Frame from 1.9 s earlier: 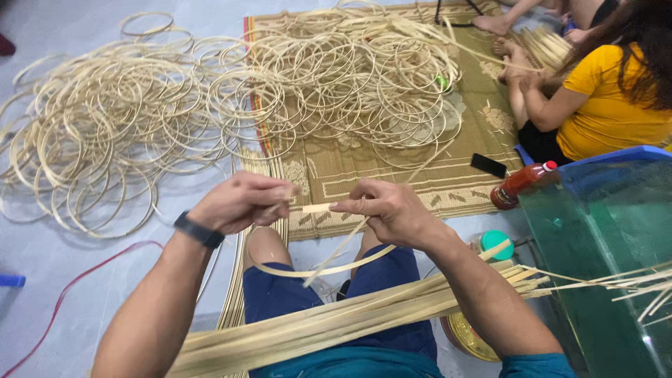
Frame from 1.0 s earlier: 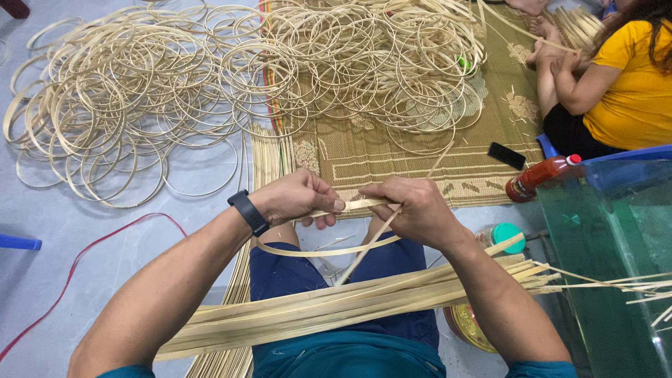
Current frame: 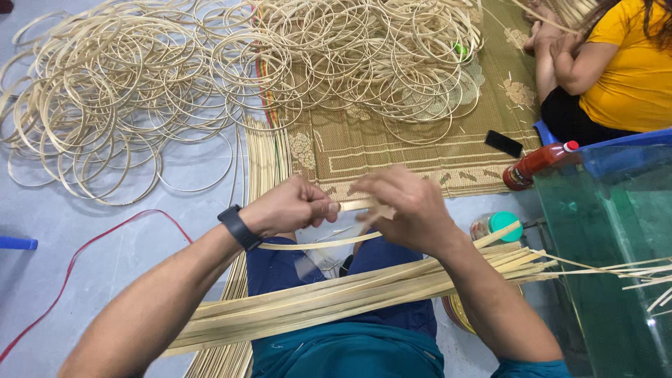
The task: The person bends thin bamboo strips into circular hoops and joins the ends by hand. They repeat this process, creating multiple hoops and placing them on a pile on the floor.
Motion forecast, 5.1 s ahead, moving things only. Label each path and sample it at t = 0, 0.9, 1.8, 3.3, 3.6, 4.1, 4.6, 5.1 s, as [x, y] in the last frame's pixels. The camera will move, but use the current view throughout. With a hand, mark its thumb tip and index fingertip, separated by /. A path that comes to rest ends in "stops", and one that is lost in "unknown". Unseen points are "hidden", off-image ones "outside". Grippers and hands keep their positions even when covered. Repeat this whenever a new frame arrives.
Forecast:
bamboo strip hoop: [320, 224] [313, 177] [324, 193] [337, 174] [379, 229] [316, 184] [366, 204] [310, 166]
thin bamboo binding strip: [368, 220] [330, 214] [307, 186] [330, 239] [344, 240] [313, 241] [317, 218] [308, 258]
left hand: [335, 207]/[329, 222] [296, 205]/[304, 213] [324, 218]/[326, 224] [301, 233]/[312, 238] [339, 257]/[346, 257] [314, 223]/[322, 213] [337, 250]/[346, 246] [306, 212]/[314, 217]
right hand: [363, 206]/[358, 191] [352, 214]/[351, 219] [313, 200]/[319, 194] [332, 222]/[324, 226] [317, 204]/[305, 213] [327, 253]/[327, 248] [327, 214]/[318, 218] [331, 244]/[328, 241]

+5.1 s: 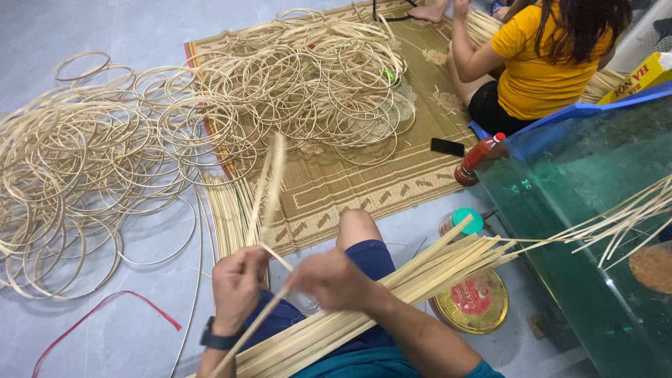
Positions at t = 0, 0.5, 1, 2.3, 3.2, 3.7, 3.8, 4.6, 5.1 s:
bamboo strip hoop: [265, 210] [289, 223] [265, 233] [149, 309] [181, 310] [183, 268] [188, 264] [205, 254] [321, 199]
thin bamboo binding strip: [275, 299] [290, 252] [256, 254] [267, 239] [285, 242] [287, 246] [291, 251] [309, 195] [278, 222]
left hand: [268, 255]/[278, 258] [289, 270]/[296, 263] [257, 262]/[248, 245] [271, 254]/[276, 249] [284, 243]/[282, 253] [281, 253]/[297, 265] [281, 257]/[300, 265] [296, 257]/[304, 283] [263, 238]/[266, 241]
right hand: [295, 280]/[292, 278] [294, 254]/[286, 251] [268, 256]/[258, 262] [275, 260]/[269, 258] [284, 250]/[293, 248] [294, 248]/[290, 249] [289, 250]/[286, 256] [300, 223]/[300, 233] [275, 198]/[272, 208]

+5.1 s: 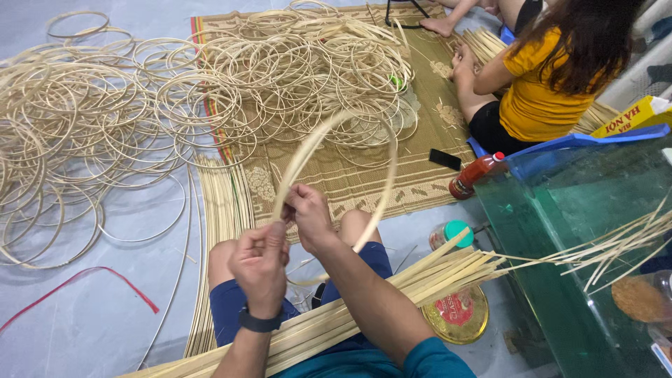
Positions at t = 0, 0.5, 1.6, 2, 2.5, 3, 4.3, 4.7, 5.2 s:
bamboo strip hoop: [334, 194] [311, 214] [339, 195] [337, 210] [371, 236] [355, 288] [305, 177] [279, 150] [274, 145]
thin bamboo binding strip: [286, 213] [263, 223] [290, 179] [270, 218] [292, 225] [296, 235] hidden hidden hidden
left hand: [276, 227]/[277, 231] [257, 233]/[263, 244] [266, 223]/[266, 235] [268, 222]/[269, 235] [270, 228]/[272, 225] [287, 222]/[296, 247] [190, 192]/[211, 209] [171, 188]/[194, 205] [170, 192]/[190, 205]
right hand: [285, 188]/[281, 198] [267, 219]/[274, 227] [273, 197]/[272, 209] [261, 211]/[271, 218] [302, 195]/[312, 202] [293, 256]/[305, 219] [398, 165]/[386, 148] [384, 177]/[363, 174] [367, 195]/[347, 205]

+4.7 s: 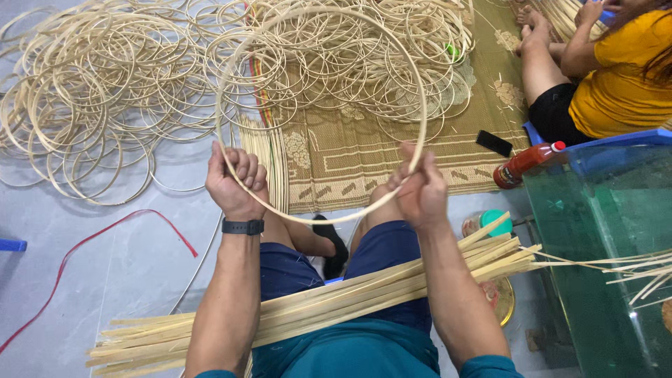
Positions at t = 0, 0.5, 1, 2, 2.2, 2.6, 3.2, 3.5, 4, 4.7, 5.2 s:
bamboo strip hoop: [320, 116] [316, 110] [327, 73] hidden hidden hidden hidden hidden hidden hidden hidden
bamboo strip hoop: hidden hidden hidden [290, 255] [359, 237] [371, 230] [311, 223] [310, 231] [309, 232] [309, 232] [321, 230]
left hand: [211, 145]/[232, 165] [211, 149]/[228, 164] [232, 253]/[235, 251] [279, 265]/[277, 251] [208, 265]/[201, 266] [100, 222]/[90, 217] [287, 178]/[292, 188] [308, 192]/[305, 206] [320, 200]/[314, 214] [317, 212]/[320, 224] [321, 209]/[317, 222]
right hand: [431, 156]/[407, 150] [409, 174]/[386, 182] [384, 164]/[375, 164] [527, 185]/[527, 174] [601, 195]/[581, 183] [574, 159]/[619, 152] [356, 190]/[324, 191] [347, 213]/[311, 205] [344, 204]/[332, 198] [345, 211]/[329, 202] [349, 220]/[336, 211]

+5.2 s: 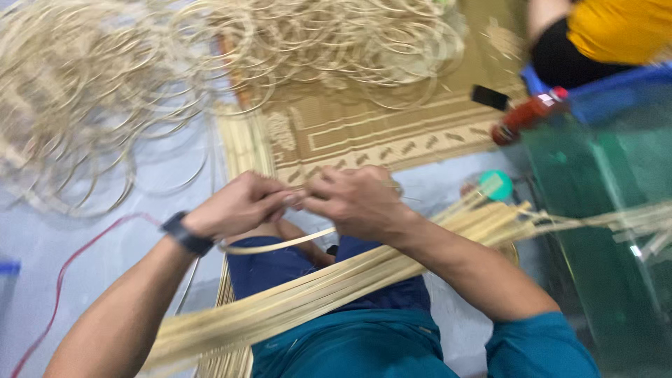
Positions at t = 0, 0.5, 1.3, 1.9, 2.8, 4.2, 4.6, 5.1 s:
bamboo strip hoop: [294, 223] [313, 222] [296, 194] [347, 156] [351, 164] [324, 191] [333, 191] [330, 191]
thin bamboo binding strip: hidden hidden [522, 194] [346, 201] [339, 208] [306, 212] [311, 222] [296, 203]
left hand: [292, 199]/[290, 213] [266, 213]/[264, 227] [249, 193]/[259, 197] [317, 185]/[330, 188] [318, 191]/[325, 192] [288, 210]/[301, 211] [296, 213]/[301, 222] [297, 215]/[301, 226]
right hand: [322, 209]/[306, 201] [382, 201]/[378, 186] [506, 196]/[506, 189] [360, 212]/[361, 215] [343, 216]/[344, 214] [311, 215]/[316, 221] [315, 227]/[319, 234] [307, 196]/[311, 192]

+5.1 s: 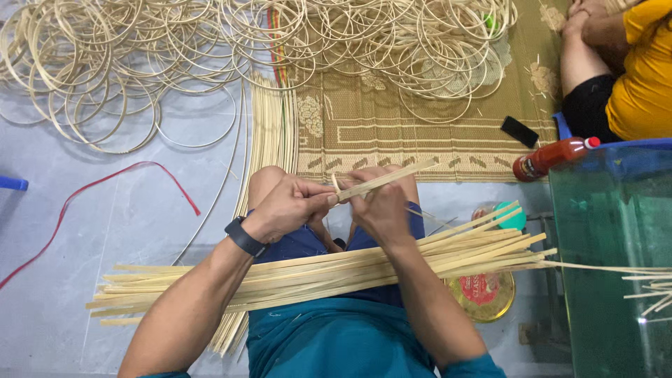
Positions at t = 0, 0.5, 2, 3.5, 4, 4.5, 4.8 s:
bamboo strip hoop: [373, 184] [324, 120] [335, 181] [364, 159] [372, 189] [371, 176] [355, 154]
thin bamboo binding strip: [337, 187] [342, 166] [196, 209] [339, 184] [184, 152] [320, 204] [333, 190]
left hand: [335, 199]/[337, 210] [338, 192]/[329, 209] [293, 180]/[296, 197] [333, 196]/[339, 191] [337, 205]/[335, 200] [332, 203]/[336, 199] [313, 192]/[321, 195]
right hand: [350, 183]/[354, 180] [344, 171]/[341, 175] [348, 214]/[348, 220] [342, 184]/[333, 189] [338, 188]/[345, 185] [328, 210]/[327, 205] [350, 191]/[350, 191]

